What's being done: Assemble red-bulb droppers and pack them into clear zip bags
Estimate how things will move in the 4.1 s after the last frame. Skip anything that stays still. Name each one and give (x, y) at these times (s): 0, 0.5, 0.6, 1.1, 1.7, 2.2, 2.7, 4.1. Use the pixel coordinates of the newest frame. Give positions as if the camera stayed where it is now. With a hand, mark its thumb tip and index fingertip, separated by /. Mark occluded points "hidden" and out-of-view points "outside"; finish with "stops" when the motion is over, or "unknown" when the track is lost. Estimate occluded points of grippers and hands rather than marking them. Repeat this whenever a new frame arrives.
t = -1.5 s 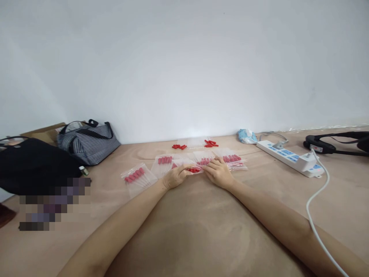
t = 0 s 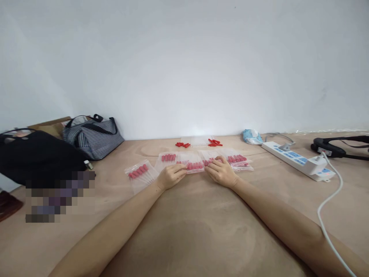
clear zip bag of red-bulb droppers: (195, 165) (194, 166) (194, 166) (196, 166) (197, 165) (195, 165) (193, 165) (190, 159)
left hand: (186, 173)/(187, 174) (184, 172)/(186, 174) (186, 172)/(187, 172) (194, 171)/(196, 171) (195, 170)/(197, 171) (190, 170)/(190, 171) (183, 168)/(182, 171) (165, 148)/(166, 149)
right hand: (207, 169)/(206, 171) (207, 169)/(205, 170) (206, 169)/(204, 171) (202, 169)/(200, 170) (200, 170)/(198, 170) (203, 169)/(201, 170) (205, 166)/(207, 170) (214, 172)/(209, 171)

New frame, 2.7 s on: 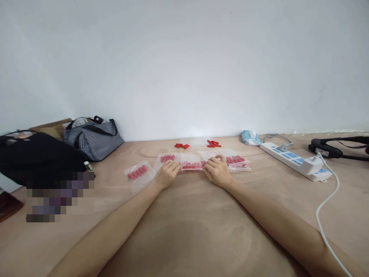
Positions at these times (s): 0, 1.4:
left hand: (182, 168)/(181, 172) (165, 149)/(165, 150)
right hand: (203, 167)/(206, 171) (212, 173)/(208, 172)

